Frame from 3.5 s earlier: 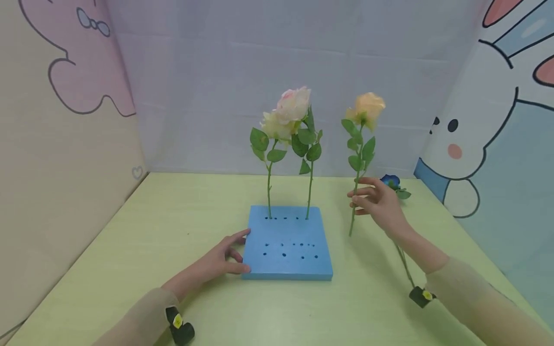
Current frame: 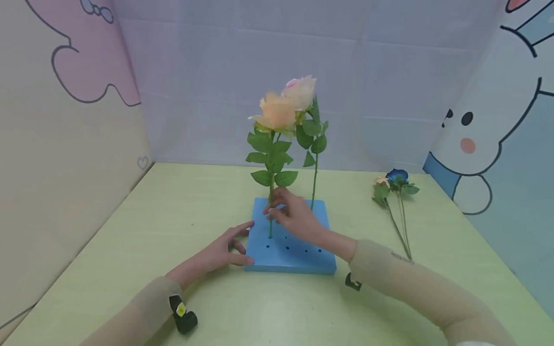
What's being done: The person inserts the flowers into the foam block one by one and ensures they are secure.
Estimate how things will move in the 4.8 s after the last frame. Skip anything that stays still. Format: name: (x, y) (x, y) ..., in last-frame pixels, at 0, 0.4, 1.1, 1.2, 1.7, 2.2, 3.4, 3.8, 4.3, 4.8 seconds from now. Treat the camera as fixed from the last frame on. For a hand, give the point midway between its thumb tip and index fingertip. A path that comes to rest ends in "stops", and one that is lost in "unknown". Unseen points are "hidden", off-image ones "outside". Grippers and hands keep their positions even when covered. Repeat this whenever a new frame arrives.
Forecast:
large peach rose with leafy green stem: (272, 161) (265, 163) (265, 166) (266, 165) (269, 166) (268, 175) (266, 173) stops
right hand: (268, 206) (264, 209) (263, 211) (264, 211) (265, 212) (265, 220) (266, 224) stops

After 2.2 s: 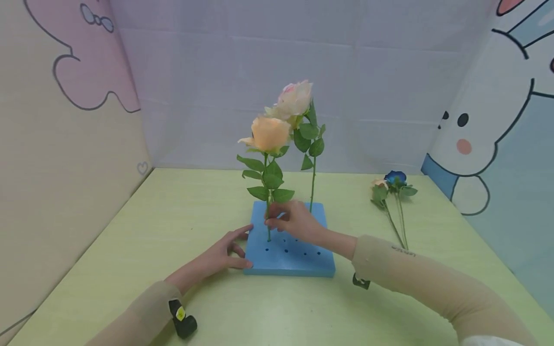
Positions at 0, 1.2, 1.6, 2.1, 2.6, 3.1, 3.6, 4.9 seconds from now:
right hand: (265, 223) (265, 227) (266, 227) (266, 228) (265, 230) (267, 223) (281, 217) (334, 185)

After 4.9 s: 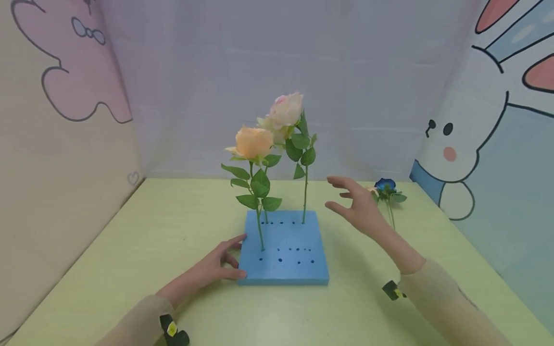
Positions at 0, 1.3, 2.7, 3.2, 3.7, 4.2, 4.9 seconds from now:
small peach rose with dark stem: (385, 231) (385, 231) (379, 233) (373, 233) (367, 234) (356, 216) (354, 201)
right hand: (326, 192) (378, 206) (371, 227) (367, 230) (361, 229) (352, 215) (350, 200)

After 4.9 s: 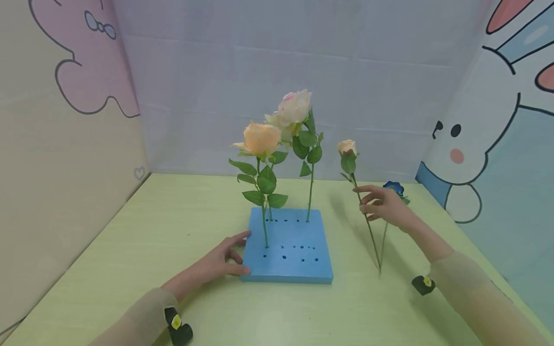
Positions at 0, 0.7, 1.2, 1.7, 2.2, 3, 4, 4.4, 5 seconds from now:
small peach rose with dark stem: (360, 200) (359, 187) (357, 178) (344, 173) (327, 168) (309, 173) (303, 178) stops
right hand: (355, 199) (354, 192) (350, 185) (337, 182) (319, 182) (301, 186) (297, 192) (294, 195) (295, 196)

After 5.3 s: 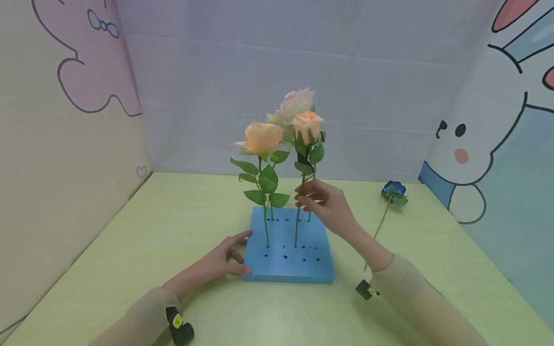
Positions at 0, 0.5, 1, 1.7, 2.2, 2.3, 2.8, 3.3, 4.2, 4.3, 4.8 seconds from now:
small peach rose with dark stem: (303, 179) (304, 179) (302, 185) (300, 189) (300, 189) (300, 189) (300, 190) (299, 189) (300, 189) stops
right hand: (297, 196) (297, 199) (294, 206) (291, 212) (292, 212) (292, 213) (292, 213) (292, 214) (291, 215) (292, 215) (300, 209)

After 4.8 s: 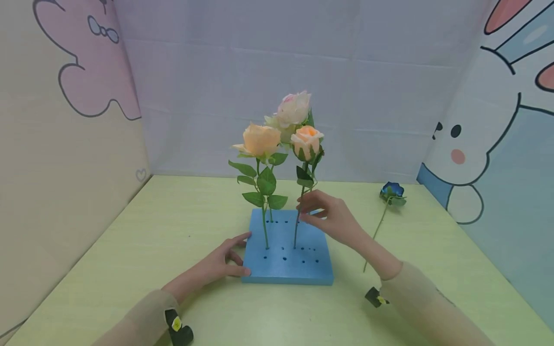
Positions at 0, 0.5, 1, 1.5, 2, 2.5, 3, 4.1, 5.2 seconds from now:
blue rose: (380, 223) (380, 223) (380, 223) (380, 223) (380, 223) (380, 223) (379, 223) (362, 225) (350, 228)
right hand: (298, 210) (318, 200) (336, 200) (353, 206) (370, 212) (377, 219) (376, 223) (358, 229) (349, 230)

